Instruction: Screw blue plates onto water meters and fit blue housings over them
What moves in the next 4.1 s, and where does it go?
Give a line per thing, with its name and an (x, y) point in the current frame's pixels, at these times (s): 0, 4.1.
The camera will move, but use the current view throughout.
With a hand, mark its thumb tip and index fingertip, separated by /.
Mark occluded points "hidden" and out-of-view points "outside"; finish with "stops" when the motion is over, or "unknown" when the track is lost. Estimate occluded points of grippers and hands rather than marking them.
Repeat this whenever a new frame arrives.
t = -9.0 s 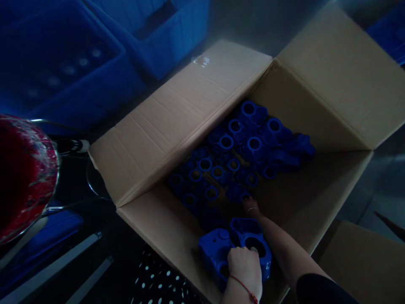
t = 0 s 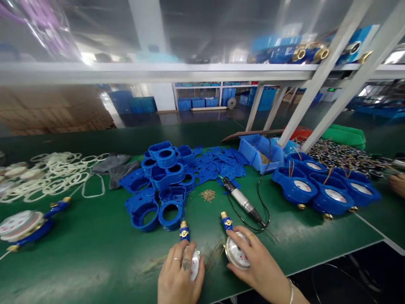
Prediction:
water meter with white dial: (190, 262) (200, 252)
water meter with white dial: (237, 250) (252, 249)
left hand: (197, 255)/(195, 243) (233, 286)/(232, 282)
right hand: (235, 264)/(227, 233) (251, 216)/(245, 209)

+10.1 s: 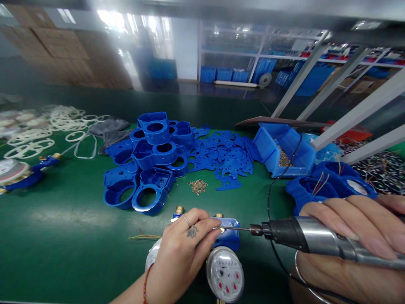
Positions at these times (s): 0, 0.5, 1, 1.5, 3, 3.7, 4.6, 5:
water meter with white dial: (225, 273) (225, 273) (226, 268) (224, 267) (223, 264) (222, 264) (220, 260) (220, 260)
electric screwdriver: hidden hidden (317, 250) (290, 228) hidden (275, 230) (250, 172) (247, 171)
left hand: (215, 229)/(222, 226) (225, 239)/(223, 243) outside/(247, 285) (248, 279)/(250, 275) (246, 280)/(248, 275) (245, 281)/(247, 278) (249, 272)/(246, 273) (249, 272)/(247, 273)

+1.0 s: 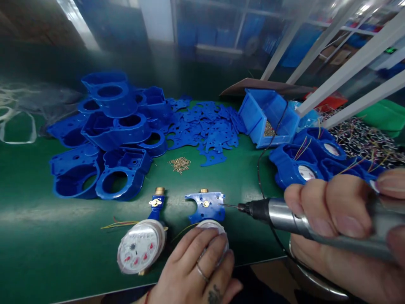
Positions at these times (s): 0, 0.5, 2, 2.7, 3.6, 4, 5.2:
water meter with white dial: (211, 238) (208, 237) (206, 236) (205, 237) (203, 233) (203, 233) (199, 260)
electric screwdriver: (323, 221) (291, 198) hidden (267, 202) (234, 139) (230, 138) hidden
left hand: (235, 274)/(230, 254) (232, 247)/(234, 242) (230, 249)/(232, 243) (229, 249)/(231, 245) (233, 240)/(230, 241) (233, 240)/(231, 240) (189, 199)/(193, 217)

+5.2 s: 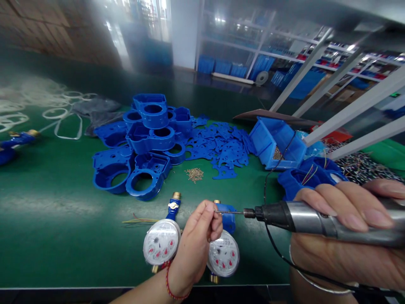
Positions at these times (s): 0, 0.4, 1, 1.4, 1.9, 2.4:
water meter with white dial: (223, 253) (223, 253) (220, 247) stops
electric screwdriver: hidden hidden (332, 236) (299, 212) (287, 210) (281, 206)
small screw: (216, 212) (219, 215) (216, 221) hidden hidden hidden
left hand: (218, 201)/(214, 219) (218, 205)/(215, 225) (241, 276)/(243, 272) (240, 266)/(246, 266) (240, 266)/(246, 266) (243, 268)/(247, 265)

